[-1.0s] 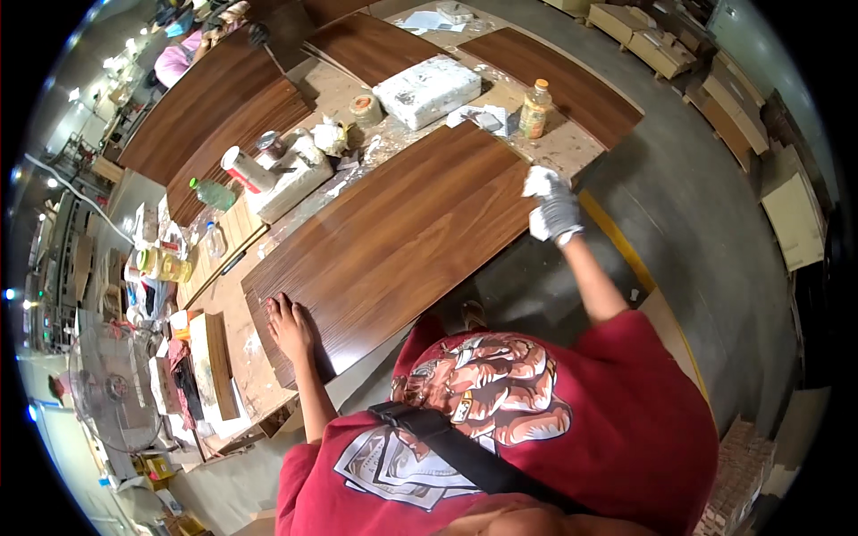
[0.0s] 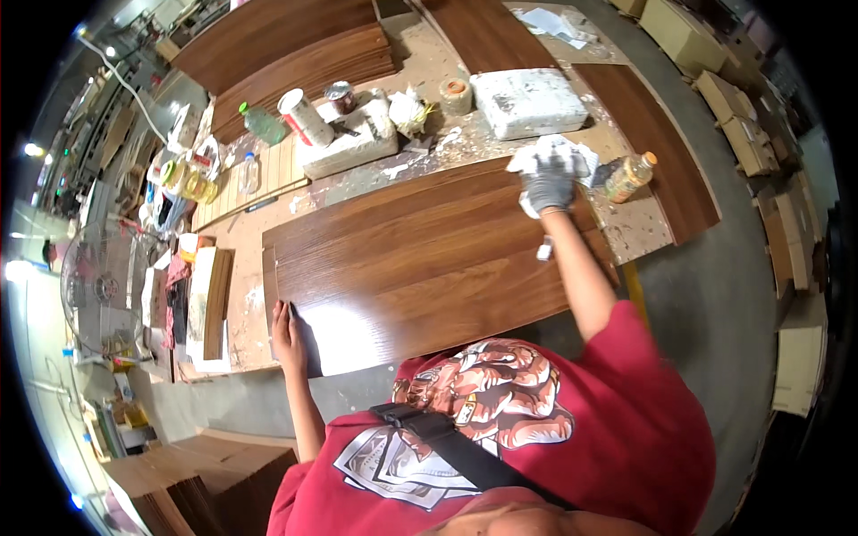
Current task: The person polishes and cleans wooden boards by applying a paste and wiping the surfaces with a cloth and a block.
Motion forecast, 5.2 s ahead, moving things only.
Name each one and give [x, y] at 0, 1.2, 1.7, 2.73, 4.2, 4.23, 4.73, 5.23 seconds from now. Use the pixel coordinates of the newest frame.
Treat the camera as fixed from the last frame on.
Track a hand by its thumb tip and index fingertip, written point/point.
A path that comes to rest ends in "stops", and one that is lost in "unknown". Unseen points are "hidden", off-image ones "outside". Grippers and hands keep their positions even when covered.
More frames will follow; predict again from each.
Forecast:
white wiping cloth: [539, 163] [345, 260] [562, 185] [643, 226] [442, 256] [429, 259] [391, 253] [358, 228]
dark brown wooden board: [436, 261] [478, 226] [408, 258] stops
left hand: [291, 318]/[286, 303] [364, 339]/[373, 338] [299, 300]/[312, 316] [330, 251]/[306, 238] [286, 290]/[263, 284] [290, 286]/[267, 281] [410, 295]/[382, 257] [369, 249]/[348, 223]
right hand: [522, 178]/[534, 157] [350, 288]/[338, 265] [548, 185]/[545, 175] [644, 223]/[649, 214] [435, 286]/[445, 246] [420, 298]/[427, 257] [401, 272]/[397, 246] [449, 221]/[442, 206]

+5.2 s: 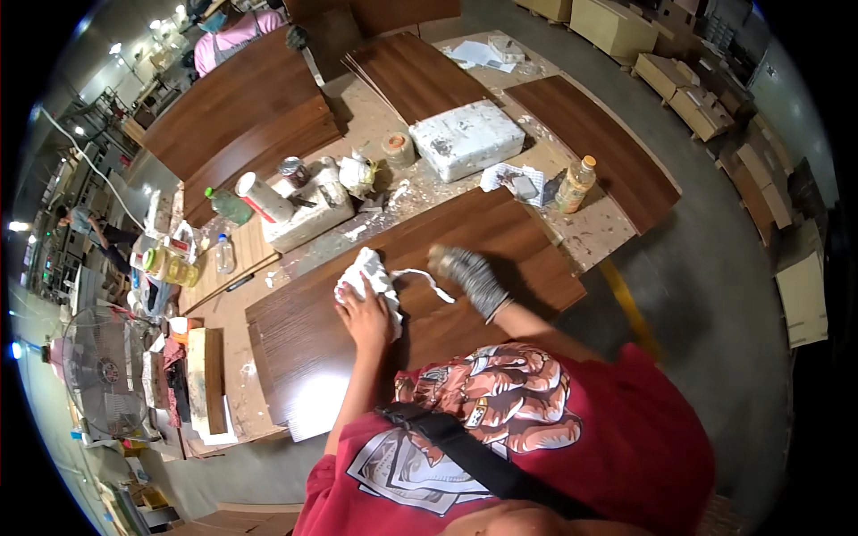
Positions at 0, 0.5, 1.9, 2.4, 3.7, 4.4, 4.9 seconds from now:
white wiping cloth: [369, 281] [358, 296] [380, 275] [375, 271] [401, 296] [506, 225] [558, 245]
small sanding block: hidden [508, 180] [537, 222] [576, 287] [501, 182] stops
left hand: [382, 298]/[359, 278] [374, 311]/[352, 293] [395, 295]/[384, 265] [388, 287]/[380, 260] [363, 301]/[345, 270] [411, 291]/[397, 268] [412, 282]/[403, 258]
right hand: [448, 260]/[439, 248] [515, 184]/[518, 181] [538, 233]/[537, 223] [587, 303]/[587, 287] [387, 307]/[377, 271] [509, 219]/[514, 199] [559, 244]/[551, 236]

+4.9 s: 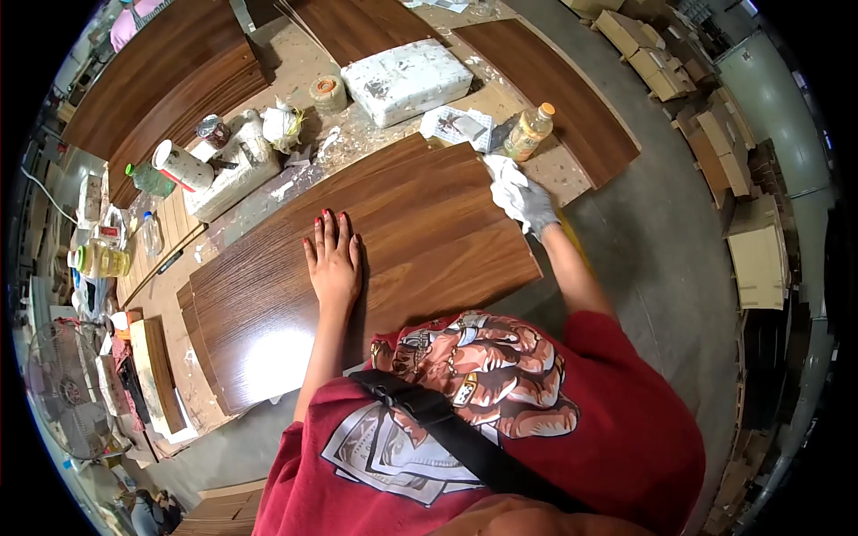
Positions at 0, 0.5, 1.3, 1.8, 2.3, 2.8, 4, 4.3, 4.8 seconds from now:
white wiping cloth: [508, 188] [473, 204] [549, 263] [526, 246] [502, 243] [506, 249] [513, 214] [526, 199] [407, 197]
left hand: [351, 243]/[338, 217] [404, 253]/[392, 221] [403, 252]/[391, 221] [407, 245]/[395, 215] [402, 249]/[388, 219] unknown
right hand: [509, 187]/[500, 178] [474, 197]/[483, 176] [546, 249]/[540, 247] [534, 233]/[528, 232] [501, 220]/[507, 215] [511, 221]/[517, 223] [519, 199]/[523, 197] [524, 178]/[522, 187] [402, 215]/[400, 190]

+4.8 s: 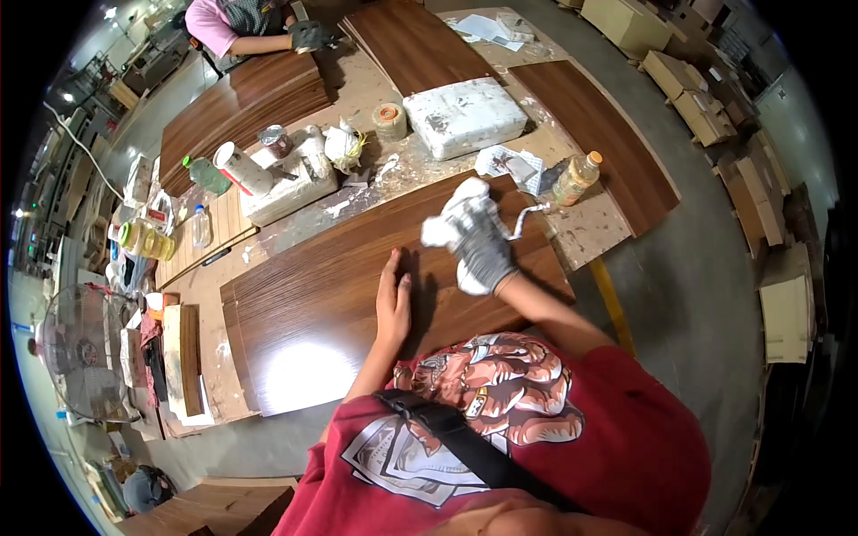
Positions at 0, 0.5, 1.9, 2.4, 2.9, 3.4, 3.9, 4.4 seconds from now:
white wiping cloth: [463, 225] [419, 286] [429, 238] [457, 270] [385, 261] [457, 211] [351, 319] [490, 223]
left hand: [405, 281]/[397, 255] [418, 376]/[421, 331] [351, 305]/[372, 309] [348, 308]/[368, 314] [344, 324]/[355, 316] [343, 410]/[316, 406] [301, 373]/[298, 358] [369, 281]/[367, 257]
right hand: [455, 242]/[457, 218] [425, 299]/[413, 276] [429, 245]/[430, 224] [466, 286]/[462, 266] [391, 267]/[386, 244] [449, 214]/[448, 190] [350, 320]/[331, 304] [498, 223]/[506, 210]

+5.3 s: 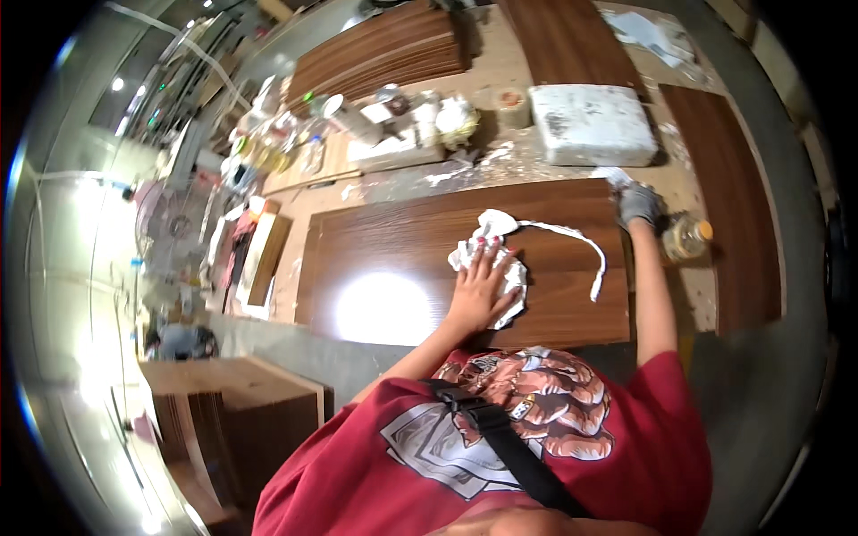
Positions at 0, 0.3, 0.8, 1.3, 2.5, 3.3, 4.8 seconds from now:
white wiping cloth: [489, 268] [481, 269] [444, 214] [484, 214] [456, 225] hidden [515, 186]
dark brown wooden board: [469, 268] [469, 268] [526, 220] [535, 215] stops
small sanding block: hidden [622, 184] [634, 229] [561, 278] [636, 267] [667, 260] [457, 276]
left hand: [512, 290]/[505, 250] [510, 296]/[504, 257] [470, 230]/[458, 199] [506, 231]/[497, 197] [475, 245]/[469, 212] unknown
right hand: [613, 184]/[621, 183] [622, 173]/[624, 168] [651, 224]/[629, 212] [548, 293]/[563, 272] [626, 278]/[638, 260] [656, 270]/[670, 255] [461, 298]/[451, 279]

